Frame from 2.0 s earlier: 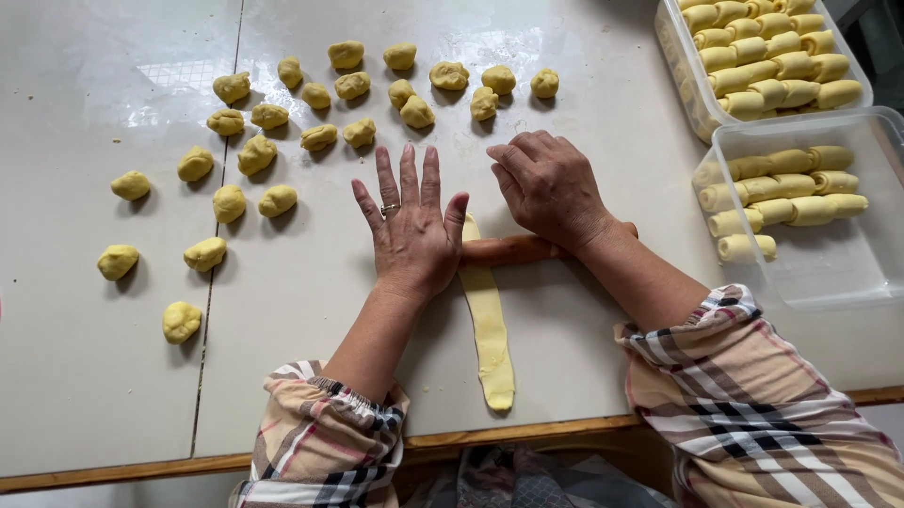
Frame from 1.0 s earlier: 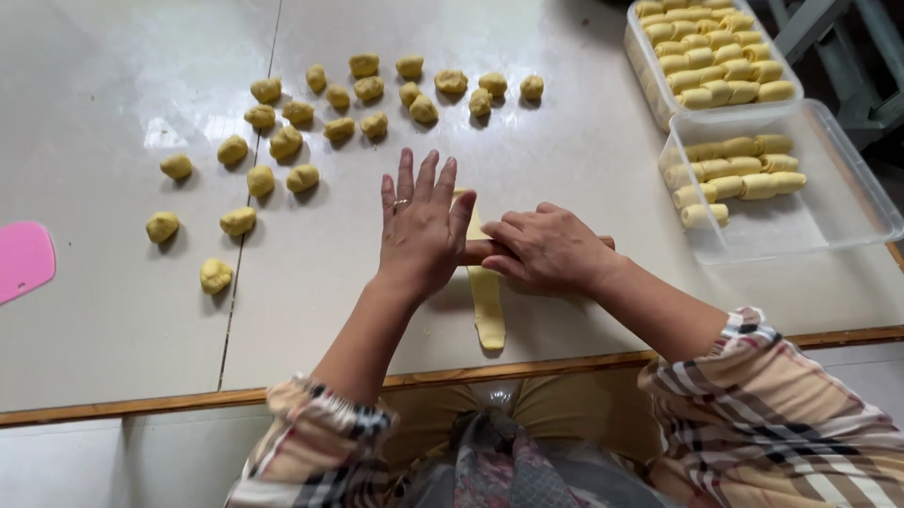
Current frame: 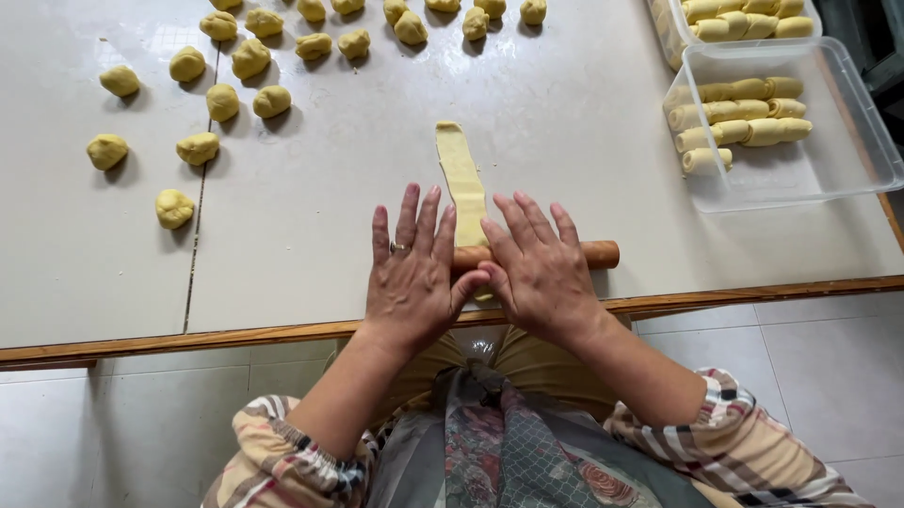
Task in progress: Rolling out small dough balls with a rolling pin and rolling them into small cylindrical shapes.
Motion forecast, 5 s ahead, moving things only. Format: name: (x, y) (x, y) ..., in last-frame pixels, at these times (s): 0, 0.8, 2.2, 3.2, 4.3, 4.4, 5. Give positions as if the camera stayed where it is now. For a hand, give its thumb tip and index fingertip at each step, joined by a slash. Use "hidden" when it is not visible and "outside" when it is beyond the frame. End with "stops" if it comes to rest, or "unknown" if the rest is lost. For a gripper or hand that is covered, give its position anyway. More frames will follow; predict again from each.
wooden rolling pin: (497, 257) (510, 295) (505, 283) (514, 195) (585, 153) (595, 152) (595, 152)
left hand: (494, 276)/(451, 210) (501, 302)/(461, 236) (479, 256)/(451, 205) (499, 235)/(416, 146) (424, 212)/(442, 185) (426, 157)/(428, 132) (454, 147)/(452, 123)
right hand: (477, 266)/(483, 221) (496, 289)/(508, 279) (485, 267)/(478, 216) (502, 186)/(492, 190) (525, 130)/(523, 94) (479, 126)/(476, 107) (458, 137)/(463, 139)

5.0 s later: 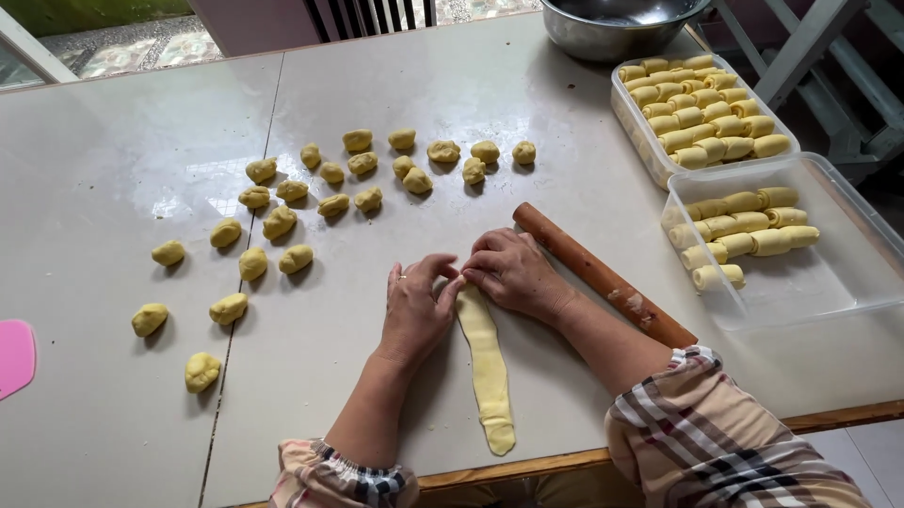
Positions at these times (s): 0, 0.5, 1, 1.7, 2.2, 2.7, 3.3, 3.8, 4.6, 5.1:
long yellow dough piece: (486, 361) (487, 371) (488, 374) (489, 385) (491, 397) (493, 410) (493, 419) (501, 452) (794, 257) (731, 264)
left hand: (463, 283)/(459, 262) (462, 294)/(462, 293) (469, 316)/(467, 305) (477, 347)/(473, 334) (486, 374)/(480, 356) (494, 404)/(484, 381) (506, 448)/(493, 400) (520, 485)/(496, 435) (502, 424)/(459, 366) (494, 424)/(442, 362)
right hand: (467, 274)/(471, 274) (469, 296)/(473, 290) (477, 311)/(477, 296) (477, 356)/(478, 322) (484, 375)/(484, 346) (489, 401)/(491, 382) (508, 433)/(512, 411) (512, 475)/(506, 441) (784, 268)/(792, 230) (735, 264)/(742, 260)

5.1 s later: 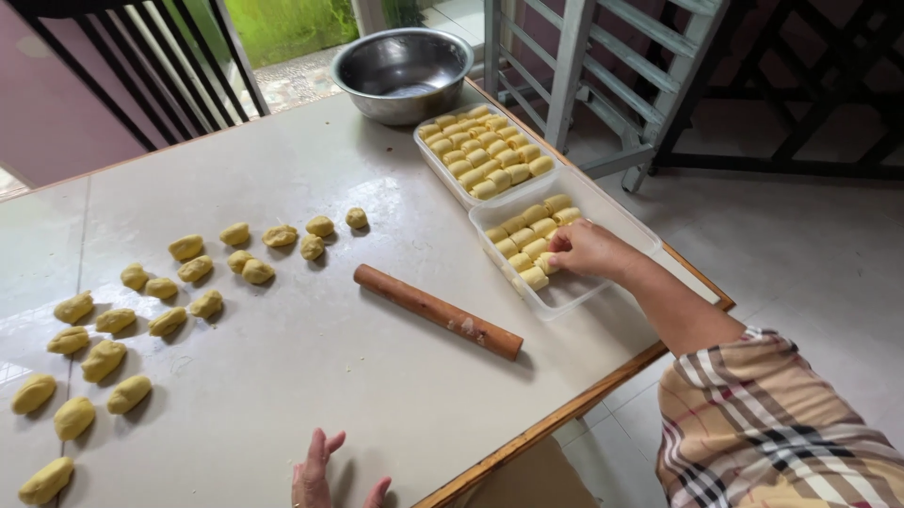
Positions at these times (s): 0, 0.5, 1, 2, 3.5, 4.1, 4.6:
wooden rolling pin: (438, 310) (438, 310) (444, 309) (461, 289) (469, 286) (465, 289) (407, 307)
yellow dough ball: outside outside outside (260, 307) stops
yellow dough ball: (47, 481) (47, 481) (47, 481) (92, 434) (301, 286) stops
yellow dough piece: outside outside outside outside outside (154, 381) (296, 338)
left hand: (387, 478)/(312, 437) (388, 425)/(363, 397) outside (101, 435)/(83, 414) (165, 286)/(156, 255) (124, 387)/(107, 367) (315, 351)/(282, 312)
right hand: (549, 262)/(554, 257) (494, 252)/(491, 242) (443, 326)/(436, 286) (457, 305)/(457, 269) (467, 301)/(465, 267) (463, 303)/(463, 268) (407, 321)/(388, 286)

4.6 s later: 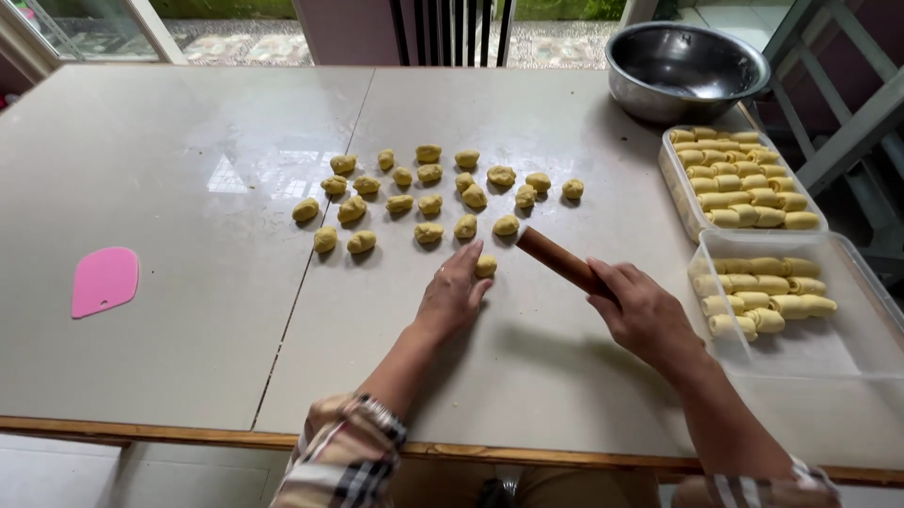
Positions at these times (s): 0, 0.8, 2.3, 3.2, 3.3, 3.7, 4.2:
wooden rolling pin: (600, 286) (560, 372) (532, 326) (526, 316) (518, 348) (524, 393) (525, 412)
yellow dough piece: (484, 265) (503, 352) stops
left hand: (489, 283)/(481, 240) (411, 361)/(406, 325) (495, 273)/(470, 240) (479, 243)/(465, 211) (488, 272)/(472, 250) (504, 384)/(481, 336) (492, 353)/(470, 318)
right hand: (592, 299)/(591, 260) (557, 389)/(529, 352) (516, 299)/(520, 270) (515, 325)/(534, 313) (504, 362)/(525, 337) (518, 421)/(526, 369) (527, 372)/(526, 337)

